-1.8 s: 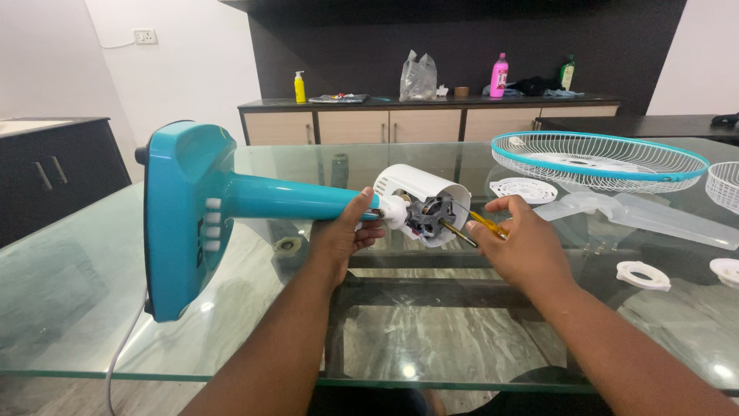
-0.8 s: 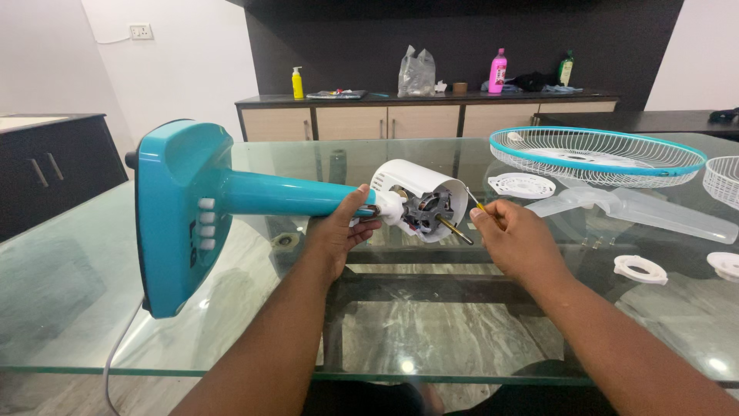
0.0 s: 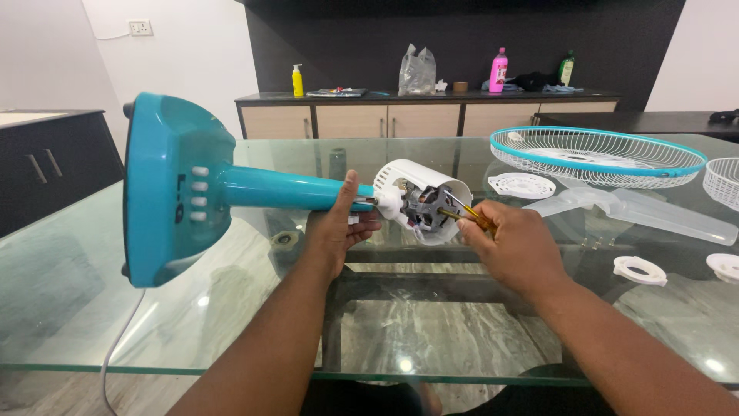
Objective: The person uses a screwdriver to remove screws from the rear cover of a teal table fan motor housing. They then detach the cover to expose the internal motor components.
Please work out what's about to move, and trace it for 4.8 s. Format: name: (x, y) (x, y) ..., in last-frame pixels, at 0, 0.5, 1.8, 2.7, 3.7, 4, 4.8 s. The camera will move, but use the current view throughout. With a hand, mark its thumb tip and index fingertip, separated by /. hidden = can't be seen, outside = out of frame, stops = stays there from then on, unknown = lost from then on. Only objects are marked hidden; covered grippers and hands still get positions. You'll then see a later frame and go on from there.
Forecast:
teal table fan body with white motor housing: (291, 191) (297, 162) (290, 177) (293, 183) (272, 193) stops
yellow screwdriver: (472, 214) (500, 170) (479, 181) (470, 190) hidden hidden hidden
white oscillation knob pin: hidden hidden hidden (431, 252) (422, 263) (417, 263) (425, 260)
left hand: (351, 175)/(367, 201) (361, 177)/(359, 186) (357, 185)/(347, 178) (338, 177)/(370, 179) (334, 170)/(370, 175) (314, 173)/(352, 175) (337, 173)/(365, 176)
right hand: (462, 224)/(471, 231) (484, 171)/(491, 183) (438, 182)/(471, 163) (426, 201)/(444, 205) (466, 186)/(460, 192) (406, 220)/(449, 171) (408, 215)/(456, 169)

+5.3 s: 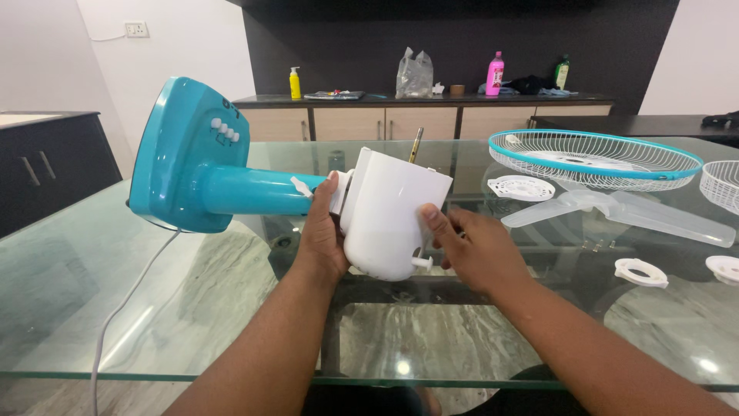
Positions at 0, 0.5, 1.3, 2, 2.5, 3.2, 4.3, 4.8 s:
white oscillation knob pin: (421, 262) (405, 259) (405, 260) (400, 257) (401, 259) (405, 263) (399, 262) (399, 268)
left hand: (331, 173)/(355, 175) (320, 172)/(349, 172) (318, 172)/(339, 175) (320, 175)/(344, 178) (323, 177)/(352, 180) stops
right hand: (426, 212)/(440, 246) (403, 246)/(409, 273) (403, 270)/(414, 270) (404, 260)/(403, 262) (400, 240)/(400, 280) (395, 271)/(399, 264) (390, 268)/(395, 260) (395, 257)/(383, 283)

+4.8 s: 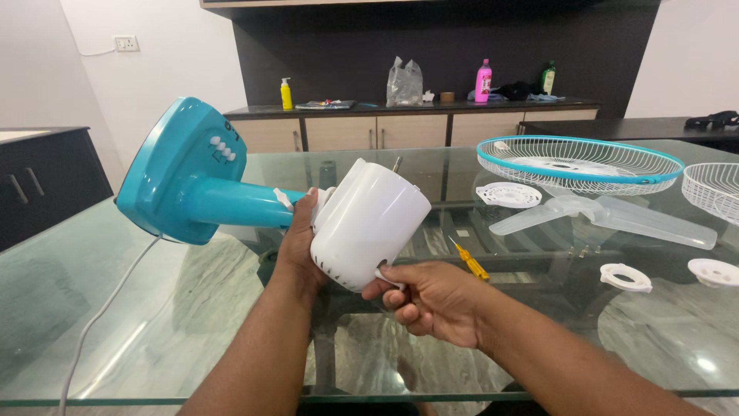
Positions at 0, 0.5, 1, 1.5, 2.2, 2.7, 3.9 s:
white oscillation knob pin: (390, 278) (388, 275) (386, 274) (385, 274) (389, 274) (453, 275) (457, 289)
right hand: (386, 267)/(375, 294) (381, 283)/(386, 286) (378, 279)/(392, 281) (388, 269)/(379, 289) (402, 268)/(405, 291) (456, 286)/(449, 299) (451, 294)/(458, 269)

